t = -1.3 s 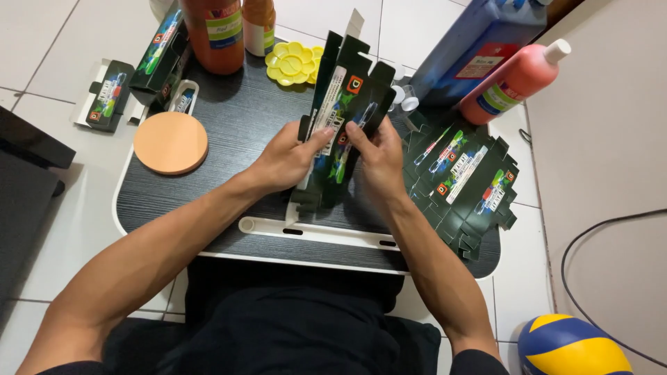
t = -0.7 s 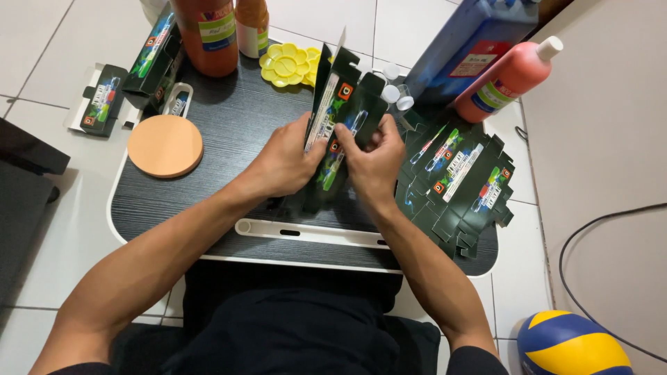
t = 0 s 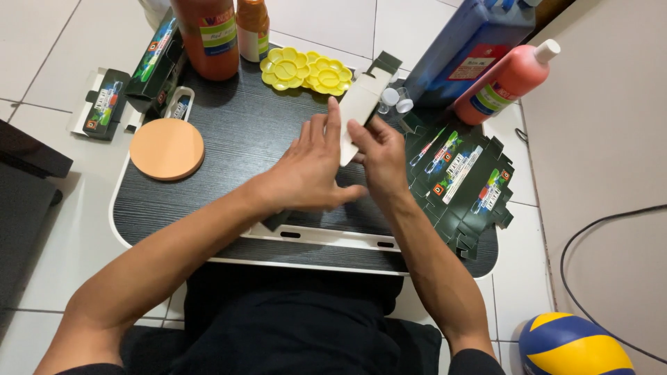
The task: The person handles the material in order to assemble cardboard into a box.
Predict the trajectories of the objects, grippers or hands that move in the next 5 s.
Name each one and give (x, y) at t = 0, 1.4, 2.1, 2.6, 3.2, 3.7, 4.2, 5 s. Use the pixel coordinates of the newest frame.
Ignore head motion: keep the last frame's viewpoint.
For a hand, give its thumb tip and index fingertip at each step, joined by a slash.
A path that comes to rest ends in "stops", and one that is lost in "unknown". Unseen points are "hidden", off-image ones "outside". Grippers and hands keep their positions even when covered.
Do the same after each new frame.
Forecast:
dark green and white cardboard box blank: (352, 130) (343, 171) (330, 151) (325, 148) (322, 158) (327, 172) stops
left hand: (361, 193)/(333, 97) (345, 167)/(347, 154) (331, 126)/(331, 115) (309, 133)/(300, 106) (289, 104)/(293, 101) (298, 112)/(304, 94) (306, 103)/(293, 119) (304, 116)/(298, 115)
right hand: (348, 123)/(344, 114) (388, 100)/(364, 102) (340, 130)/(354, 105) (353, 131)/(374, 119) (347, 134)/(358, 119) (350, 147)/(349, 123) (351, 150)/(349, 126) (347, 135)/(360, 119)

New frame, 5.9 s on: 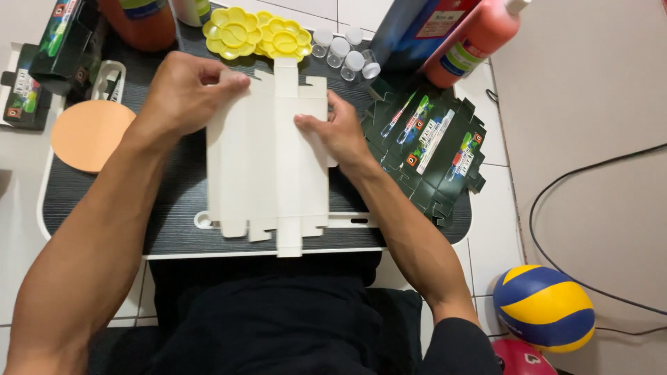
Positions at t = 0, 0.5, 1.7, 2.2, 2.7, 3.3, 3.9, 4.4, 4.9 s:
dark green and white cardboard box blank: (269, 158) (263, 161) (280, 170) (281, 171) (280, 163) (275, 164) (278, 178) (280, 181) (283, 187)
left hand: (247, 79)/(238, 98) (248, 87)/(245, 80) (262, 114)/(256, 110) (270, 108)/(261, 105) (265, 107)/(257, 96) (244, 69)/(242, 57) (278, 109)/(273, 89) (289, 108)/(280, 102) (285, 121)/(279, 120)
right hand: (294, 118)/(302, 94) (287, 123)/(292, 95) (291, 121)/(299, 99) (291, 122)/(298, 100) (302, 117)/(305, 91) (292, 124)/(294, 95) (293, 117)/(293, 99) (300, 103)/(298, 96) (296, 107)/(296, 105)

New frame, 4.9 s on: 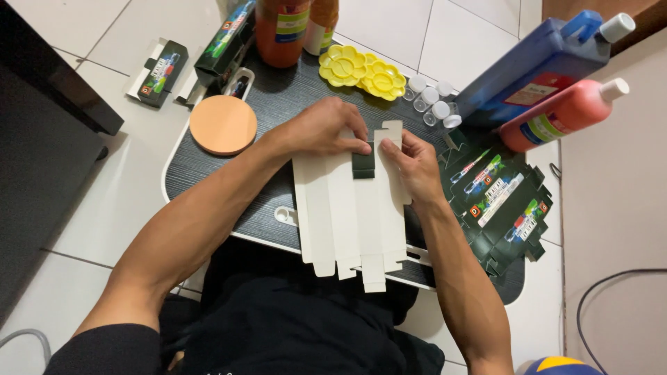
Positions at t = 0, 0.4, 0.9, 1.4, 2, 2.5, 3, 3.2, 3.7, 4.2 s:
dark green and white cardboard box blank: (349, 206) (353, 199) (351, 200) (356, 202) (353, 205) (354, 201) (353, 181) stops
left hand: (370, 150)/(364, 148) (384, 171)/(383, 120) (378, 112)/(386, 100) (384, 116)/(378, 121) (376, 124)/(373, 119) (383, 136)/(379, 115) (380, 138)/(372, 68) (367, 140)/(355, 78) (368, 131)/(364, 98) (364, 127)/(362, 101)
right hand: (380, 141)/(378, 138) (389, 137)/(388, 133) (371, 149)/(383, 136) (374, 155)/(384, 135) (371, 153)/(382, 135) (379, 145)/(387, 131) (401, 128)/(405, 119) (396, 135)/(401, 123) (404, 136)/(408, 120) (400, 140)/(402, 126)

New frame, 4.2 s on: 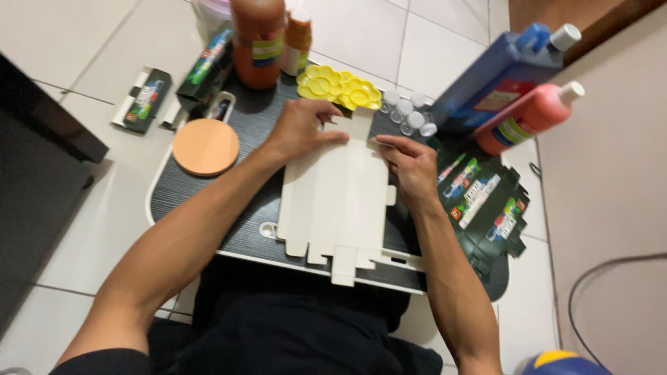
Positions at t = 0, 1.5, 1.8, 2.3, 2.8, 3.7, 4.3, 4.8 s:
dark green and white cardboard box blank: (336, 194) (324, 191) (325, 188) (322, 186) (328, 189) (340, 177) (360, 122) (344, 183)
left hand: (346, 139)/(342, 115) (341, 131)/(340, 114) (343, 126)/(340, 112) (341, 120)/(338, 106) (340, 115)/(341, 109) (341, 147)/(335, 131) (327, 116)/(318, 95) (316, 130)/(315, 135)
right hand: (382, 150)/(382, 136) (376, 143)/(373, 147) (376, 145)/(376, 142) (381, 147)/(377, 140) (376, 150)/(381, 141) (395, 142)/(400, 135) (417, 137)/(424, 132) (410, 156)/(398, 139)

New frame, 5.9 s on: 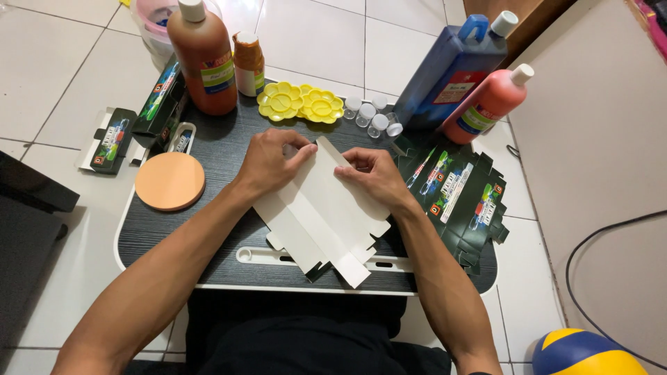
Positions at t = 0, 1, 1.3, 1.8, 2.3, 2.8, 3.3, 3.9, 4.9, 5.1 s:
left hand: (313, 144)/(312, 145) (309, 146)/(307, 150) (310, 147)/(301, 153) (305, 151)/(288, 112) (311, 167)/(309, 149) (332, 165)/(321, 156) (316, 163)/(312, 167) (312, 143)/(274, 95) (319, 158)/(305, 136) (319, 157)/(304, 134)
right hand: (336, 171)/(333, 163) (332, 179)/(329, 169) (335, 175)/(333, 166) (343, 166)/(342, 158) (335, 149)/(335, 146) (344, 133)/(345, 138) (338, 138)/(338, 142) (329, 150)/(340, 146) (329, 154)/(335, 140) (327, 158)/(332, 133)

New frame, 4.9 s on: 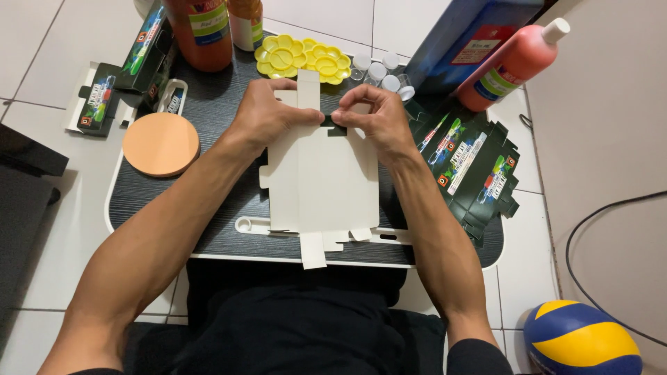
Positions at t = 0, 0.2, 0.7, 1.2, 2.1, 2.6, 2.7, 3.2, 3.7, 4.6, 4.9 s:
left hand: (324, 121)/(309, 95) (324, 119)/(307, 93) (316, 116)/(309, 95) (319, 129)/(318, 109) (315, 118)/(313, 107) (322, 119)/(319, 90) (318, 121)/(290, 70) (319, 117)/(312, 104) (316, 125)/(308, 109) (315, 117)/(306, 105) (318, 122)/(305, 103)
right hand: (334, 117)/(341, 101) (332, 121)/(338, 93) (333, 123)/(338, 104) (335, 134)/(339, 114) (337, 123)/(345, 106) (339, 122)/(346, 106) (341, 119)/(349, 105) (335, 122)/(344, 106) (336, 123)/(344, 108) (340, 119)/(349, 105) (334, 123)/(341, 107)

